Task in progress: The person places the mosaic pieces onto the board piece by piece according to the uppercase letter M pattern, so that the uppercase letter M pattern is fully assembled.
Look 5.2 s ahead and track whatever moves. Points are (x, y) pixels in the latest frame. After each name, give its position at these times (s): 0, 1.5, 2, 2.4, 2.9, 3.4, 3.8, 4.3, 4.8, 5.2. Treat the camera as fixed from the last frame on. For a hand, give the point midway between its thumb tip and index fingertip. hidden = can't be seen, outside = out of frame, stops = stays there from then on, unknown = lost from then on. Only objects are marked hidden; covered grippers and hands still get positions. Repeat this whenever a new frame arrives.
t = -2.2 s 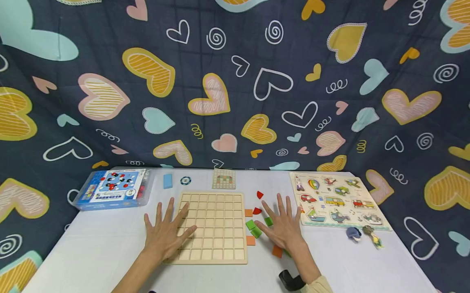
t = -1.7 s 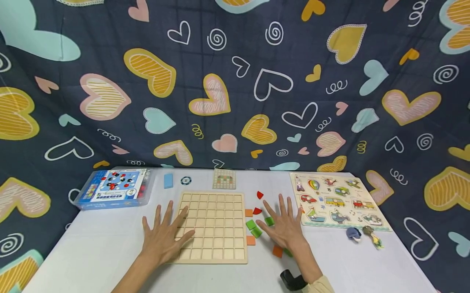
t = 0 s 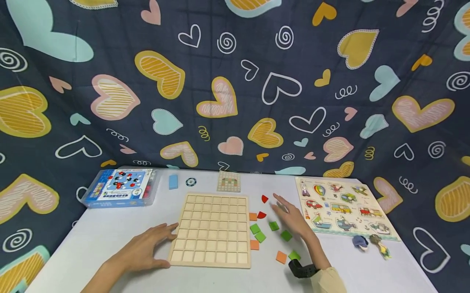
red quarter-circle tile: (264, 199) (264, 201) (265, 199) (265, 199) (264, 199) (266, 196) (252, 199) (232, 205) (212, 211) (202, 215)
right hand: (270, 200) (263, 200) (263, 199) (264, 199) (263, 199) (264, 198) (252, 200) (231, 206) (211, 211) (201, 215)

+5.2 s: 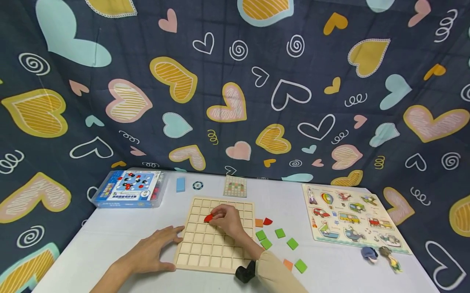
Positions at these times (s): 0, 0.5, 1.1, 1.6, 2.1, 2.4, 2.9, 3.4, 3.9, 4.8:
green square tile: (280, 233) (280, 233) (280, 233) (280, 233) (280, 233) (280, 233) (280, 233) (278, 232) (281, 225) (259, 216)
right hand: (208, 218) (203, 218) (202, 217) (204, 216) (243, 210) (271, 211) (280, 225) (279, 230) (282, 224) (259, 217)

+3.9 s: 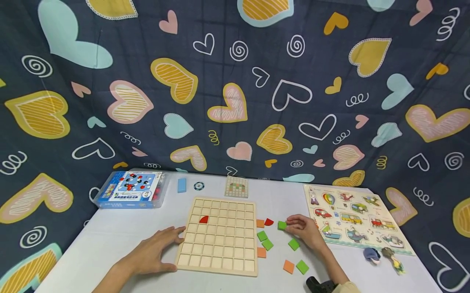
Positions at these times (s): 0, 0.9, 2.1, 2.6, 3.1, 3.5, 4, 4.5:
green square tile: (282, 225) (260, 217) (218, 220) (214, 220) stops
right hand: (283, 225) (261, 217) (218, 219) (214, 218) (219, 218) (253, 218) (287, 236) (284, 267)

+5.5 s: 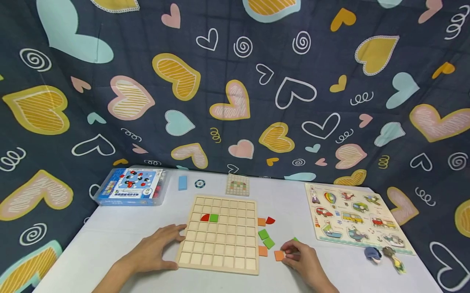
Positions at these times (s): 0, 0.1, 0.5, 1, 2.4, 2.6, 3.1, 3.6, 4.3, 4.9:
orange square tile: (280, 256) (278, 256) (277, 246) (256, 225) (224, 219) stops
green square tile: (296, 240) (296, 240) (296, 240) (296, 240) (296, 240) (296, 240) (296, 240) (296, 240) (291, 241) (281, 233)
right hand: (278, 256) (277, 256) (277, 247) (256, 226) (224, 218) (224, 217) (251, 222) (290, 233) (291, 243) (282, 233)

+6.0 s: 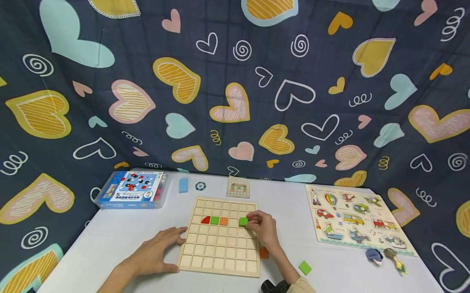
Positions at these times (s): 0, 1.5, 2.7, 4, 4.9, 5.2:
green square tile: (244, 221) (233, 222) stops
red quarter-circle tile: hidden hidden (263, 217) (263, 210) (247, 223) (244, 223)
right hand: (244, 222) (263, 220) (263, 214) (261, 212) (246, 225) (243, 225)

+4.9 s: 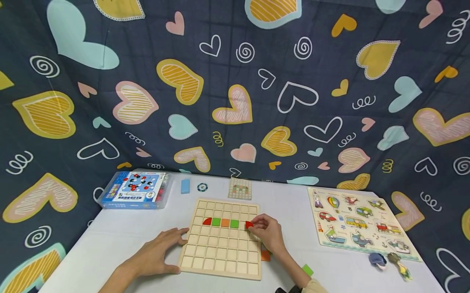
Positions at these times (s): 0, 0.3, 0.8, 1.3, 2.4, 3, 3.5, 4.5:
green square tile: (308, 270) (308, 270) (308, 270) (308, 270) (308, 270) (309, 268) (298, 253) (246, 235)
right hand: (248, 227) (244, 227) (243, 225) (259, 225) (306, 272) (309, 270) (300, 253) (246, 233)

